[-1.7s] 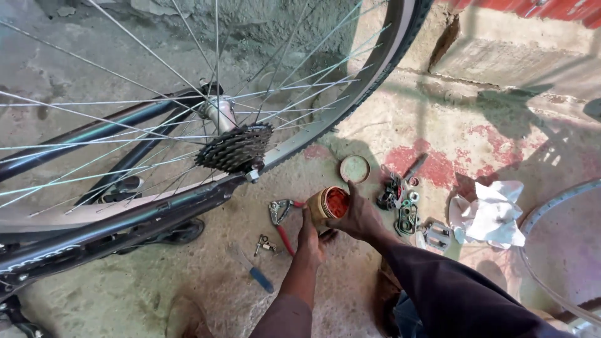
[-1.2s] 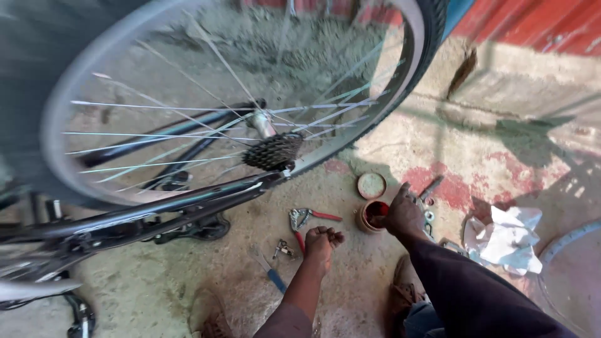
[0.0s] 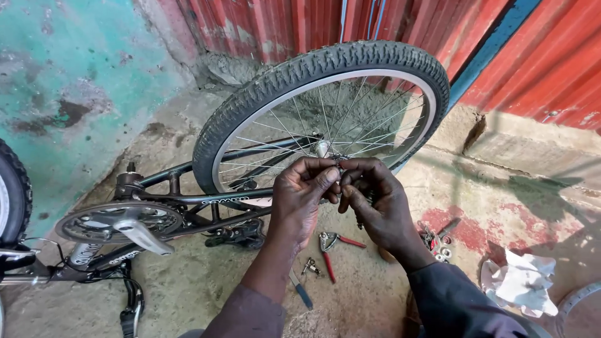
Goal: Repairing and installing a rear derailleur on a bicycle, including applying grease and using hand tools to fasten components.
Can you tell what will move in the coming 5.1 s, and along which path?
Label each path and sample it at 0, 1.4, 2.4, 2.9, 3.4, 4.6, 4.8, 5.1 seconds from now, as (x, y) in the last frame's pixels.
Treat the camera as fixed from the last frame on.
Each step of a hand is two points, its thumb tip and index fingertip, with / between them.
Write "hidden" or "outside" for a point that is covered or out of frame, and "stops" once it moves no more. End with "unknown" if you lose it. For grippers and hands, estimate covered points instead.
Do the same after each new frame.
small metal bolt: (339, 169) (338, 176) (335, 178) (338, 179) (333, 179) (340, 186) (326, 186) (289, 191)
pale green folding hex key tool: (362, 207) (366, 195) (366, 195) (367, 195) (372, 201) (369, 201) (361, 206) (348, 224)
left hand: (337, 173)/(334, 166) (334, 179)/(331, 169) (332, 180)/(329, 168) (334, 182)/(330, 171) (325, 178)/(322, 171) (337, 193)/(333, 183) (323, 190)/(318, 183) (286, 196)/(282, 193)
right hand: (347, 186)/(343, 164) (347, 186)/(339, 168) (344, 190)/(336, 178) (342, 192)/(336, 175) (342, 195)/(339, 178) (347, 192)/(345, 186) (338, 201)/(334, 188) (335, 215)/(350, 198)

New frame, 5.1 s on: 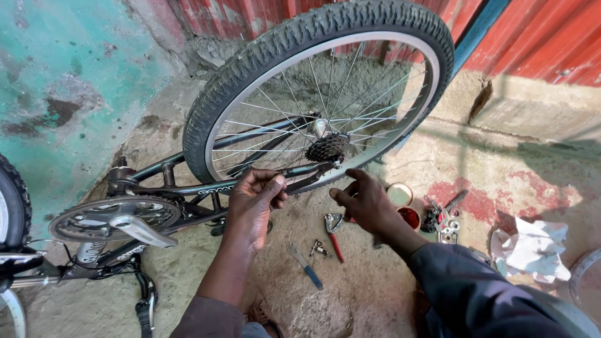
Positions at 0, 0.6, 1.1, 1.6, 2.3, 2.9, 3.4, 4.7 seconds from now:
small metal bolt: (285, 173) (289, 174) (294, 169) hidden hidden (335, 162) (343, 159) hidden
pale green folding hex key tool: (348, 203) (329, 234) (331, 231) (350, 210) (333, 173) (371, 179) (368, 186) (348, 190)
left hand: (282, 178)/(278, 175) (285, 179)/(283, 177) (292, 172)/(290, 172) (306, 177)/(308, 180) (317, 166)/(321, 171) (332, 165)/(327, 160) (335, 168)/(325, 159) (343, 164)/(339, 169)
right hand: (335, 194)/(349, 176) (319, 183)/(344, 161) (320, 179)/(341, 157) (374, 158)/(354, 147) (364, 154)/(370, 165) (365, 150)/(360, 166) (362, 157)/(356, 173) (354, 167)/(351, 180)

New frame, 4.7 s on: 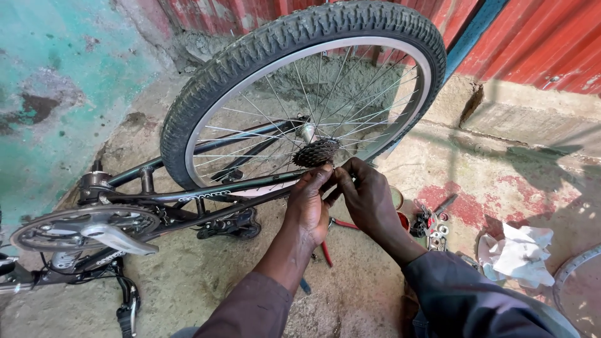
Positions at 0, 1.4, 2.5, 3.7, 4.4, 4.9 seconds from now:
left hand: (329, 166)/(325, 170) (318, 173)/(325, 175) (323, 173)/(330, 175) (297, 187)/(279, 171) stops
right hand: (340, 169)/(337, 182) (338, 174)/(328, 185) (337, 175)/(327, 186) (337, 166)/(324, 176) (333, 168)/(342, 176) (338, 162)/(325, 178)

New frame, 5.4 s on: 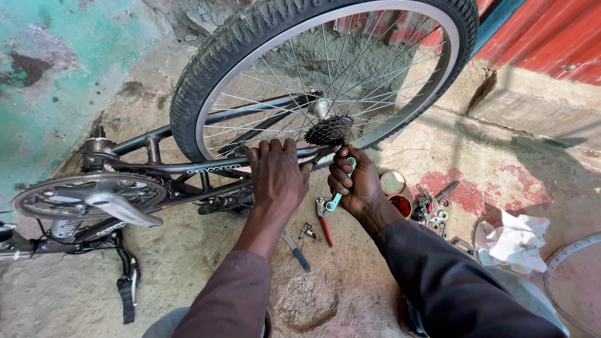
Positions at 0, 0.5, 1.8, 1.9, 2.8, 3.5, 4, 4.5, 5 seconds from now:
pale green folding hex key tool: (342, 184) (345, 159) hidden hidden hidden hidden (342, 187) (349, 190) (353, 166)
right hand: (351, 146)/(347, 151) (353, 153)/(341, 162) (347, 157)/(353, 168) (347, 157)/(353, 167) (345, 155)/(351, 165) (347, 145)/(341, 162) (351, 145)/(348, 151) (357, 161)/(343, 159) (348, 158)/(352, 170)

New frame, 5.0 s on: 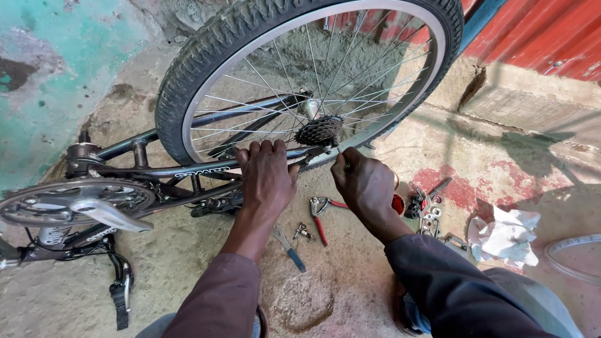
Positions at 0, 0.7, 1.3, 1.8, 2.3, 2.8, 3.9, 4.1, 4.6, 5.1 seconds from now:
pale green folding hex key tool: (344, 164) hidden hidden hidden (331, 183) (337, 154) (331, 185) (334, 174) (341, 181) (347, 188)
left hand: (295, 168)/(278, 147) (296, 168)/(279, 149) (298, 170)/(279, 147) (298, 170)/(279, 148) (301, 170)/(281, 148) (300, 170)/(281, 149) (300, 170)/(280, 144) (301, 170)/(280, 145) (301, 172)/(278, 152) (322, 156)/(316, 147)
right hand: (338, 157)/(343, 169) (341, 157)/(348, 168) (339, 152)/(348, 163) (336, 146)/(330, 161) (343, 145)/(341, 149) (342, 154)/(337, 168) (342, 146)/(340, 155) (342, 148)/(337, 155) (338, 148)/(329, 163) (336, 170)/(330, 165)

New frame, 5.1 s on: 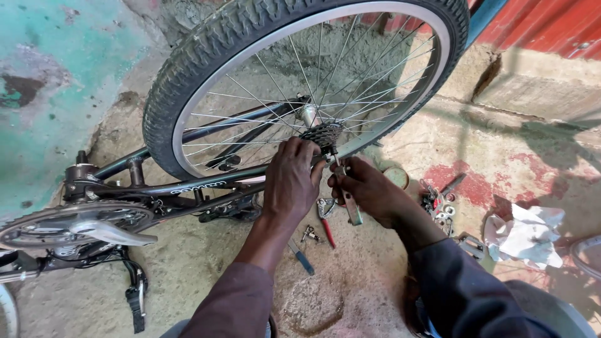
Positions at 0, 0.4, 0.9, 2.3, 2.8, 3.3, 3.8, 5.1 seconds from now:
pale green folding hex key tool: (348, 195) (345, 196) (345, 197) (347, 194) (342, 183) (346, 185) (351, 176) (347, 170)
left hand: (322, 162)/(314, 153) (329, 156)/(325, 142) (325, 158)/(331, 142) (330, 159)/(340, 172) (327, 157)/(336, 156) (332, 155)/(345, 153) (337, 156)/(350, 150) (325, 145)/(328, 138)
right hand: (335, 177)/(330, 172) (355, 161)/(329, 165) (348, 167)/(334, 167) (350, 164)/(330, 179) (343, 170)/(334, 186) (338, 180)/(350, 175) (346, 176)/(351, 168) (336, 162)/(336, 168)

